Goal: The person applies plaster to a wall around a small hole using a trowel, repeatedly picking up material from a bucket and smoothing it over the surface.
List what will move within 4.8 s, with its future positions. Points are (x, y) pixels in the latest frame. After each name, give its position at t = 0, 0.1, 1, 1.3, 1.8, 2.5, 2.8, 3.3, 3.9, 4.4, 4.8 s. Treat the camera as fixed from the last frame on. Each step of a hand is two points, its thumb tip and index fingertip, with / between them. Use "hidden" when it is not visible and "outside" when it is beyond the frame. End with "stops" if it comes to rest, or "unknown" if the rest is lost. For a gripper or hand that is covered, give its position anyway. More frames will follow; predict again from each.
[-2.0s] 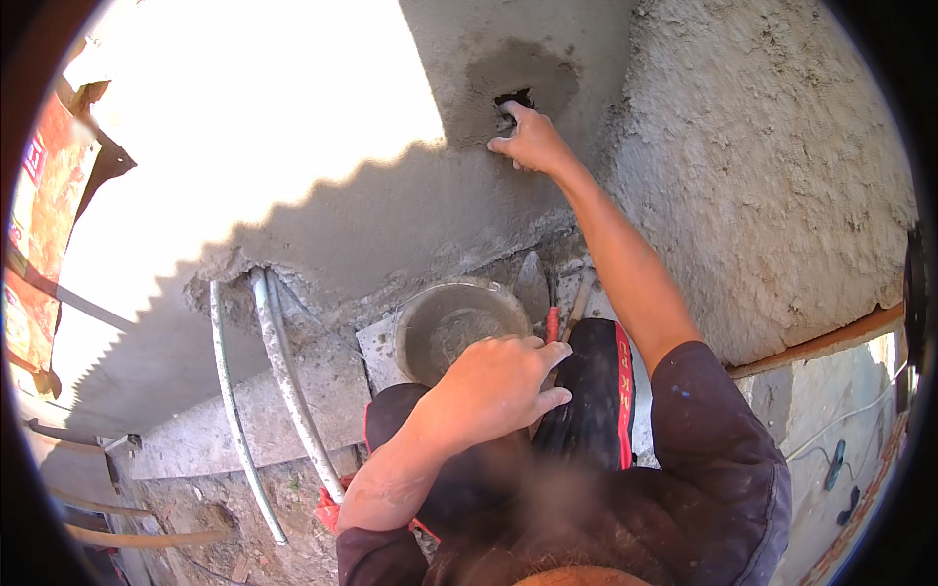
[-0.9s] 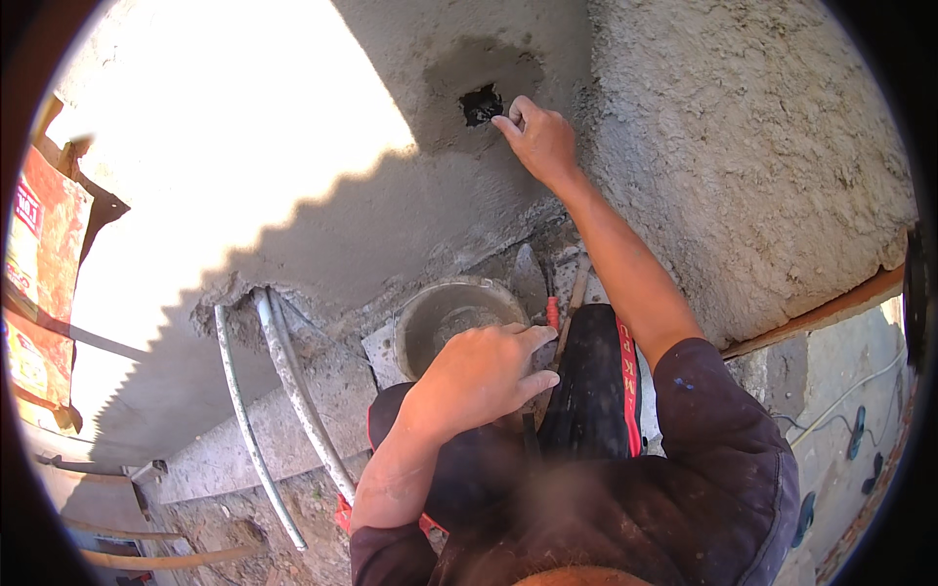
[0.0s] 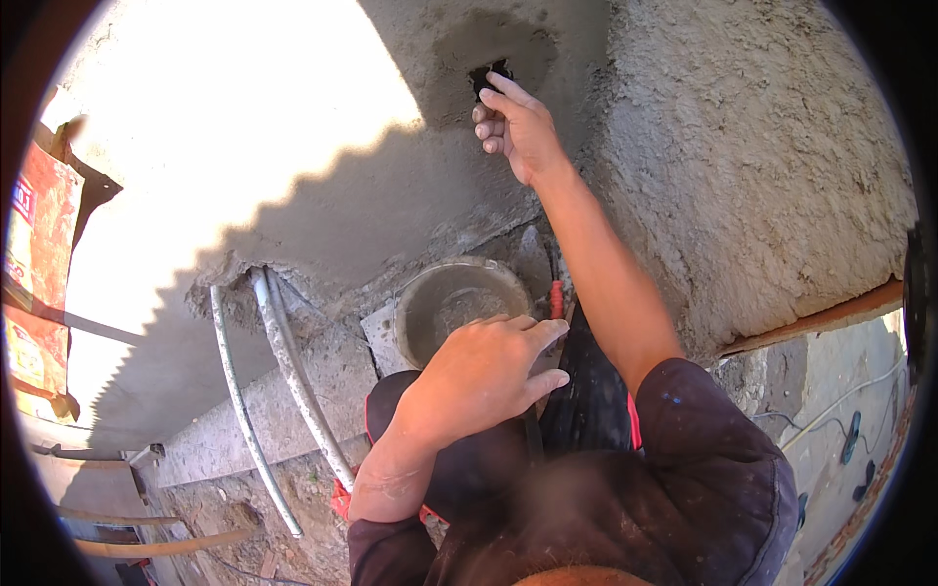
left hand: (561, 379)/(557, 326) (560, 379)/(556, 326) (557, 375)/(555, 324) (558, 377)/(558, 326) (556, 374)/(554, 323) (559, 369)/(555, 321) (564, 371)/(557, 323) (589, 388)/(571, 356) (598, 389)/(588, 353) (499, 109)/(484, 102) (540, 95)/(484, 82)
right hand: (488, 94)/(496, 79) (493, 108)/(508, 80) (468, 121)/(485, 82) (479, 127)/(495, 95) (489, 123)/(501, 97) (496, 119)/(509, 84) (517, 118)/(529, 101) (549, 278)/(564, 265) (557, 282)/(572, 269) (542, 298)/(552, 282) (544, 295)/(552, 280)

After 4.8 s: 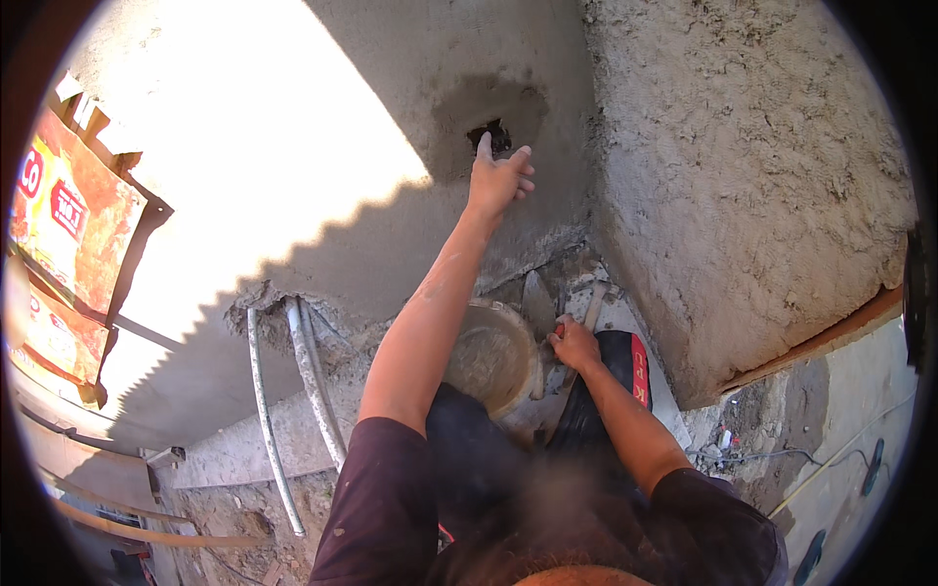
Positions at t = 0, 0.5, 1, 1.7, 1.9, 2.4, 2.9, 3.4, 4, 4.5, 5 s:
wooden-handled trowel: (539, 311) (540, 308) (531, 309) (545, 284) (545, 291) (543, 310) (498, 152) (422, 152) (422, 205) (486, 322) (440, 355)
left hand: (528, 150)/(484, 139) (557, 184)/(535, 162) (569, 473)/(571, 463) (607, 461)/(614, 446) (613, 446)/(620, 429) (569, 445)/(577, 418) (597, 414)/(609, 376) (593, 405)/(614, 359) (597, 410)/(617, 365) (609, 516)/(619, 510) (564, 508)/(574, 489)
right hand: (551, 336)/(560, 322) (558, 323)/(564, 315) (556, 338)/(560, 328) (546, 331)/(553, 330) (555, 321)/(561, 327) (558, 315)/(557, 317) (495, 162)/(486, 167) (437, 166)/(437, 176) (467, 239)/(470, 247) (564, 304)/(572, 288) (502, 351)/(505, 350)

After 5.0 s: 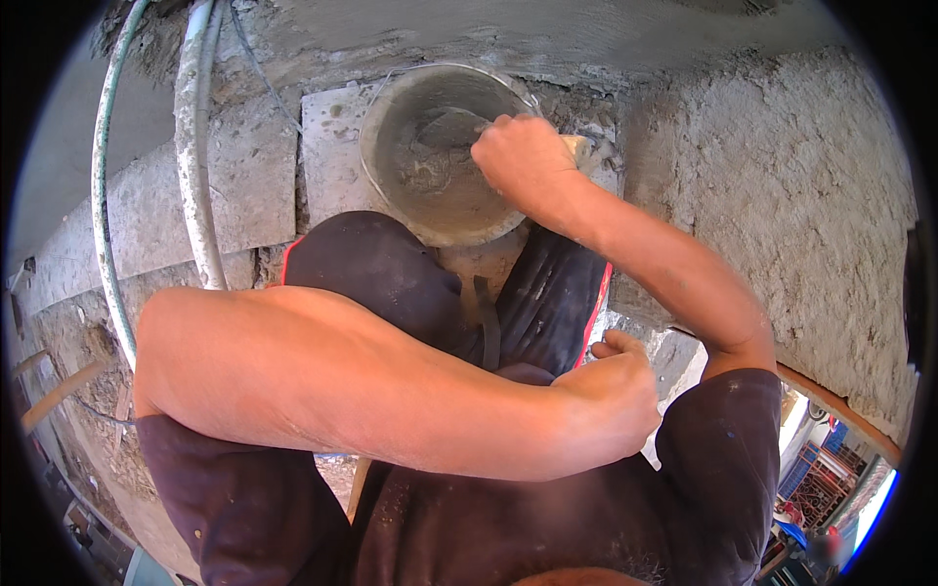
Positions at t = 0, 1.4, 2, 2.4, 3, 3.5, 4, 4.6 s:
wooden-handled trowel: (469, 132) (796, 177) (681, 158) (609, 159) (523, 141) (499, 224) (602, 158) (688, 72)
round plaster bucket: (444, 155) (444, 155) (444, 155) (444, 155) (469, 155) (513, 164) (461, 147) (461, 147)
left hand: (576, 419)/(585, 394) (585, 357)/(585, 348) (577, 337)/(585, 323) (586, 352)/(593, 335) (401, 94)/(409, 92) (485, 96)/(474, 91) (347, 70)/(334, 64) (534, 288)/(506, 152)
right hand: (508, 159)/(509, 159) (838, 209)/(836, 207) (668, 189)/(678, 188) (610, 167)/(605, 178) (573, 194)/(575, 177) (526, 283)/(538, 267) (588, 238)/(568, 217) (634, 83)/(650, 90)

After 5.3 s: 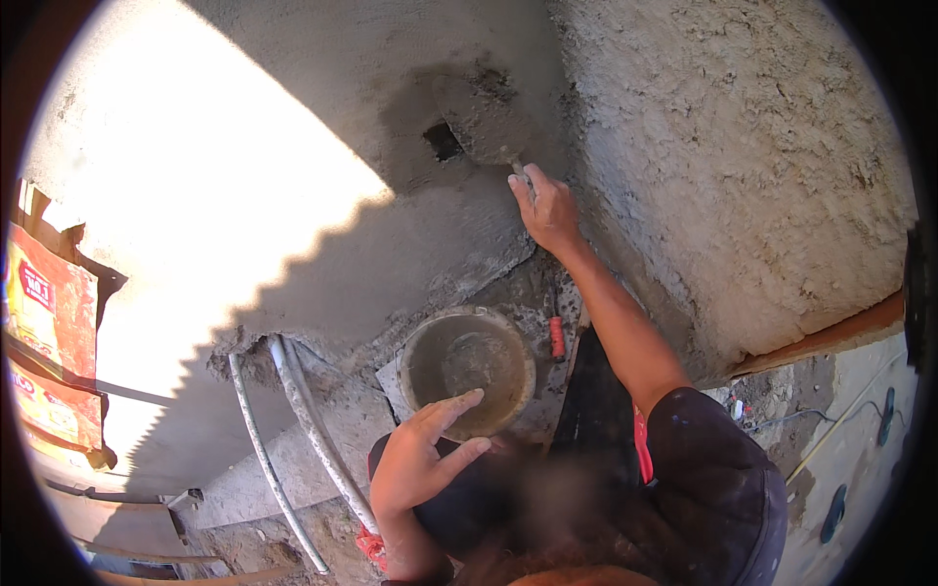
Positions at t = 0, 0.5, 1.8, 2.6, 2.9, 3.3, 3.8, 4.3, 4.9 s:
wooden-handled trowel: (495, 144) (546, 137) (331, 167) (405, 168) (385, 191) (441, 190) (473, 192) (451, 138) (449, 204)
right hand: (512, 177)/(525, 173) (553, 156)/(558, 169) (353, 198)/(355, 231) (409, 191)/(404, 224) (394, 225)/(404, 240) (444, 227)/(452, 237) (447, 230)/(443, 251) (476, 173)/(500, 174) (484, 206)/(506, 205)

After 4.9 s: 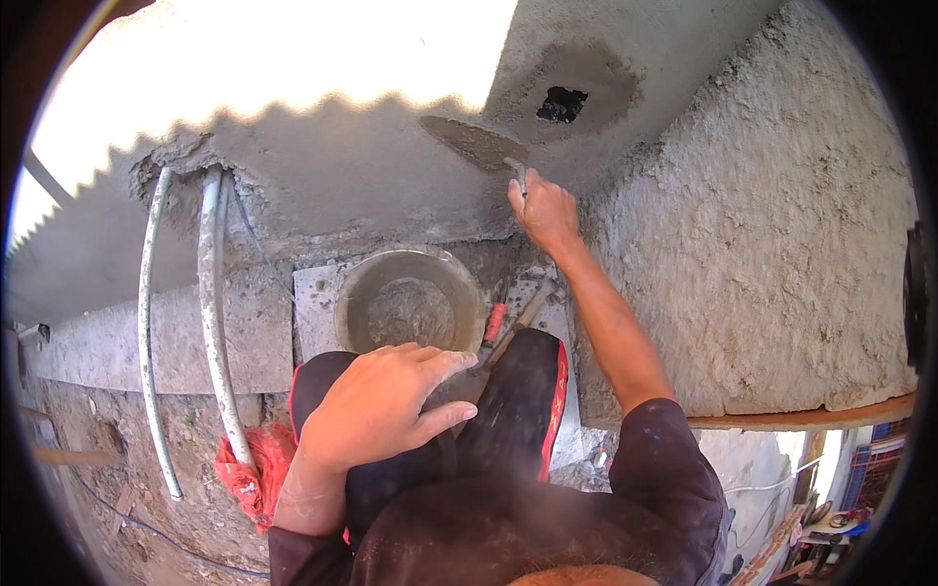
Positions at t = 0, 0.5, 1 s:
wooden-handled trowel: (488, 151) (519, 133) (568, 61)
right hand: (521, 174)/(535, 186) (531, 172)/(546, 180) (613, 78)/(640, 86)

